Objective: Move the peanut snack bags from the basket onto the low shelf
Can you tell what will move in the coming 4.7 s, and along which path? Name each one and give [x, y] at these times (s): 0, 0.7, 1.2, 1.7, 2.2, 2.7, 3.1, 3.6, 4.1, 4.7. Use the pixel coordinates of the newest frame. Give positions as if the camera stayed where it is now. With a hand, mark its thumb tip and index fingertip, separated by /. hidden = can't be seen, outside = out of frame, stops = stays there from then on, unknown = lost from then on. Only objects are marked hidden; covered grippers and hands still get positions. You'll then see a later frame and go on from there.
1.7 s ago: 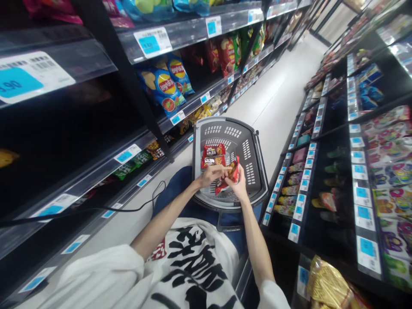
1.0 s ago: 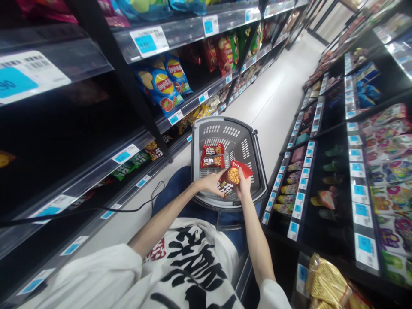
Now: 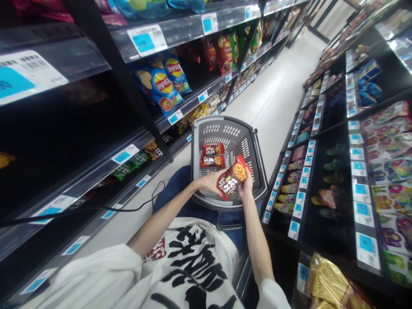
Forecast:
red peanut snack bag: [232, 178] [231, 179] [231, 179] [231, 180] [231, 180] [232, 178] [231, 163] [240, 174] stops
left hand: [222, 197]/[230, 170] [222, 200]/[232, 172] [222, 200]/[232, 172] [221, 200]/[231, 172] [221, 200]/[231, 173] [222, 197]/[230, 170] [218, 177]/[225, 161] [226, 186]/[233, 187] [227, 194]/[228, 197] [227, 194]/[229, 198]
right hand: [245, 167]/[241, 167] [243, 169]/[241, 171] [244, 168]/[241, 170] [244, 168]/[241, 170] [244, 168]/[241, 170] [245, 167]/[240, 169] [234, 169]/[240, 165] [255, 167]/[245, 164] [248, 167]/[244, 167] [247, 167]/[243, 167]

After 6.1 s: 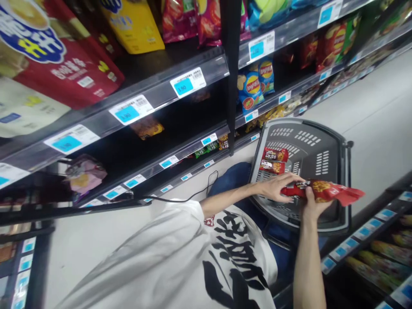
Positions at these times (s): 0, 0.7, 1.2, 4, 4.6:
red peanut snack bag: [322, 191] [244, 152] hidden hidden hidden
red peanut snack bag: [272, 167] [272, 167] [272, 167] [280, 176] [283, 170]
left hand: [294, 198]/[307, 182] [248, 163]/[250, 150] unknown
right hand: [303, 187]/[329, 182] [280, 191]/[302, 171] [278, 188]/[294, 169] unknown

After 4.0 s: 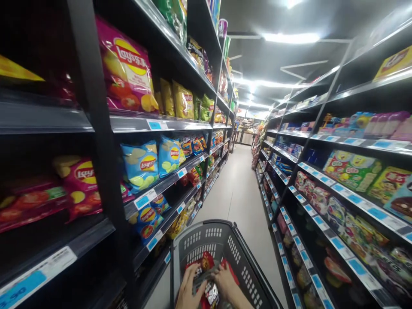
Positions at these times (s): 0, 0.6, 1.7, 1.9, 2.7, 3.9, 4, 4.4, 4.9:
red peanut snack bag: [211, 288] [209, 277] [219, 299] [220, 301] [220, 298] [221, 288] [222, 288] [214, 288] [215, 286]
left hand: [202, 280]/[203, 265] [203, 286]/[201, 258] outside/[211, 280] outside/[211, 282] outside/[211, 280] outside/[213, 280] outside/[214, 281] outside/[210, 275] [206, 308]/[203, 271]

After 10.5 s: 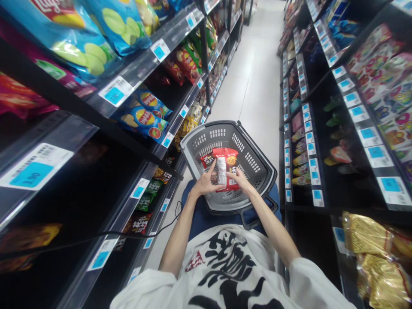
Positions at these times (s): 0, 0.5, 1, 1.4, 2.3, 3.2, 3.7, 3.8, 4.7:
left hand: [222, 187]/[214, 159] [222, 187]/[214, 159] [223, 186]/[215, 159] [219, 176]/[221, 163] [225, 183]/[217, 160] [225, 192]/[220, 162] stops
right hand: [226, 174]/[226, 169] [226, 173]/[226, 168] [227, 173]/[226, 167] [227, 174]/[231, 163] [227, 170]/[230, 164] [234, 163]/[230, 163] stops

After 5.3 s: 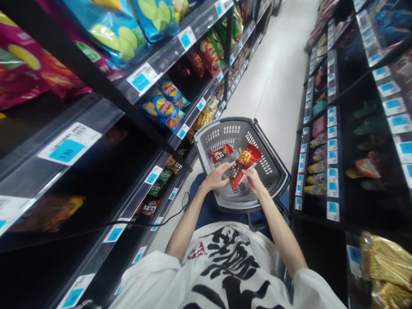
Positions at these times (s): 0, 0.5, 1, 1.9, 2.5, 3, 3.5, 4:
left hand: [229, 177]/[235, 161] [233, 175]/[230, 156] stops
right hand: [241, 171]/[242, 169] [234, 177]/[239, 165] [237, 171]/[248, 155] [236, 171]/[249, 155] [237, 171]/[246, 157] [252, 172]/[244, 164] [251, 172]/[244, 166] [248, 172]/[242, 167]

